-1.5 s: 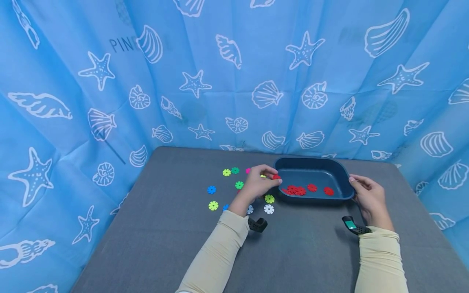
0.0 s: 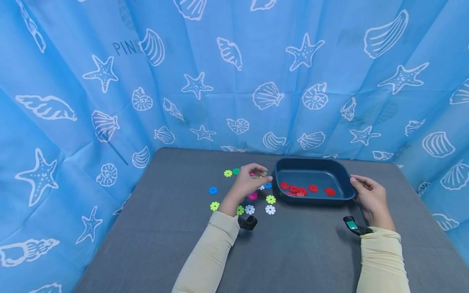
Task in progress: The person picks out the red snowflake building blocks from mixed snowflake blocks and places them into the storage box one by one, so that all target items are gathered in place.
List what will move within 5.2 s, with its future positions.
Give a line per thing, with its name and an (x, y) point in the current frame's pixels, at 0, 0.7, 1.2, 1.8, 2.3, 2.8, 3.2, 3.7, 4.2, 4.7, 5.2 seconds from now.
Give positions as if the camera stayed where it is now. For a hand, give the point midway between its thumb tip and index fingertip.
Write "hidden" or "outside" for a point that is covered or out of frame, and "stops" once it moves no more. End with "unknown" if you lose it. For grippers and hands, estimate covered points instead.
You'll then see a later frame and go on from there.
left hand: (274, 175) (260, 177) (254, 179) (251, 184) (250, 189) (250, 192) stops

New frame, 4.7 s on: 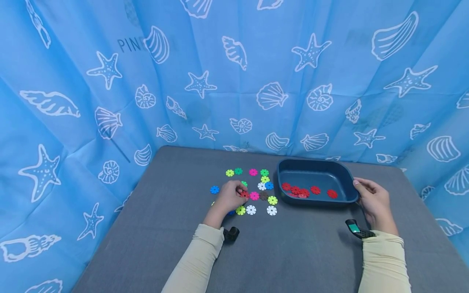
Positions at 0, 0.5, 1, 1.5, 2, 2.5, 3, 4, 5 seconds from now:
red snowflake block: (244, 195) (245, 194) (246, 194) (247, 194) (256, 194) (266, 187) (275, 186) (283, 187) (288, 189)
left hand: (252, 196) (252, 195) (252, 194) (254, 194) (262, 191) (271, 184) (279, 182) (287, 183) (289, 183)

